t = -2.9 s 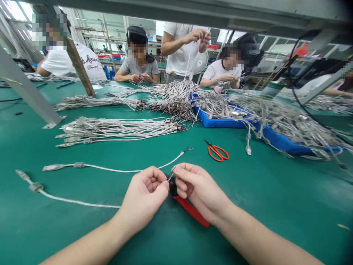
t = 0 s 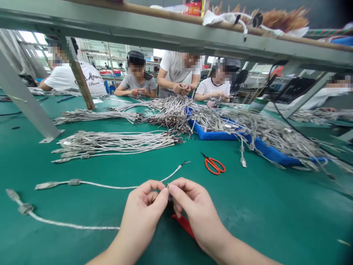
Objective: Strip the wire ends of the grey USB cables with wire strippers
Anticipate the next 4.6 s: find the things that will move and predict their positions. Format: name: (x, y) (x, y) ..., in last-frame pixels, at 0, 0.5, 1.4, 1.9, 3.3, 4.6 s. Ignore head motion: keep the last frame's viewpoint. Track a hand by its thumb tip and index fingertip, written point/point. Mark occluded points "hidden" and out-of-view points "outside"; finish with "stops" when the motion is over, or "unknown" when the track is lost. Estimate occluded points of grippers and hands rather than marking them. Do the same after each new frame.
grey USB cable with ferrite bead: (83, 227) (88, 228) (88, 229) (82, 236) (81, 234) (73, 239)
left hand: (172, 187)/(168, 193) (173, 191)/(171, 196) (171, 190)/(167, 197) (169, 191)/(166, 199) (171, 192)/(168, 203) (170, 192)/(168, 203)
right hand: (169, 183)/(168, 190) (172, 184)/(174, 194) (171, 186)/(173, 196) (172, 185)/(175, 194) (172, 185)/(176, 194) (173, 183)/(177, 191)

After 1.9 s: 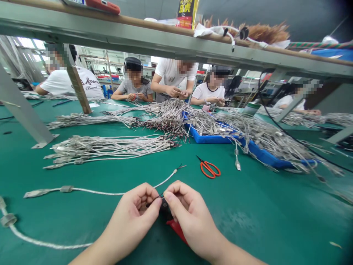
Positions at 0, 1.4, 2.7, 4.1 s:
grey USB cable with ferrite bead: (69, 247) (68, 245) (60, 251) (53, 258)
left hand: (162, 196)/(159, 205) (164, 197)/(161, 209) (163, 197)/(161, 209) (163, 203)/(159, 221)

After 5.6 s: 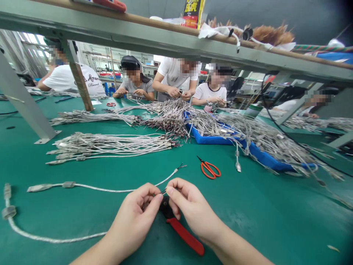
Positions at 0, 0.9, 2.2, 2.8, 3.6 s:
grey USB cable with ferrite bead: (69, 241) (77, 237) (79, 237) (76, 238) (76, 241)
right hand: (166, 184)/(169, 193) (163, 187)/(163, 195) (162, 188)/(163, 197) (164, 188)/(164, 198) (163, 188)/(160, 192)

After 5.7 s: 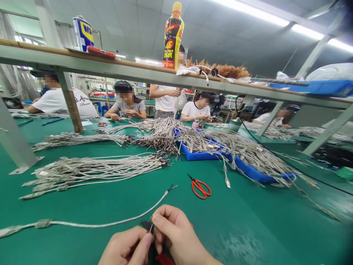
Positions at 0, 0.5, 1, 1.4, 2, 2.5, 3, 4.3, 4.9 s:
grey USB cable with ferrite bead: (150, 230) outside outside outside outside outside outside outside outside
right hand: (153, 211)/(155, 222) (149, 216)/(152, 225) (150, 217)/(145, 219) (147, 221)/(145, 219) (154, 211)/(156, 222) (153, 214)/(155, 223) (156, 210)/(150, 217) (141, 227)/(139, 228) (134, 240)/(135, 250)

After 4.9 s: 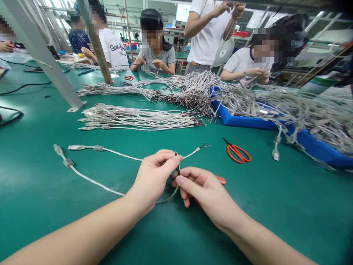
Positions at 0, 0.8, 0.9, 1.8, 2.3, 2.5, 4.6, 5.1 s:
left hand: (183, 156)/(182, 168) (195, 167)/(191, 172) (194, 167)/(193, 171) (191, 166)/(191, 175) (188, 162)/(186, 172) (187, 163)/(185, 172) unknown
right hand: (175, 175)/(174, 183) (192, 160)/(192, 167) (194, 159)/(194, 166) (193, 161)/(194, 168) (199, 158)/(191, 164) (198, 159)/(190, 166) unknown

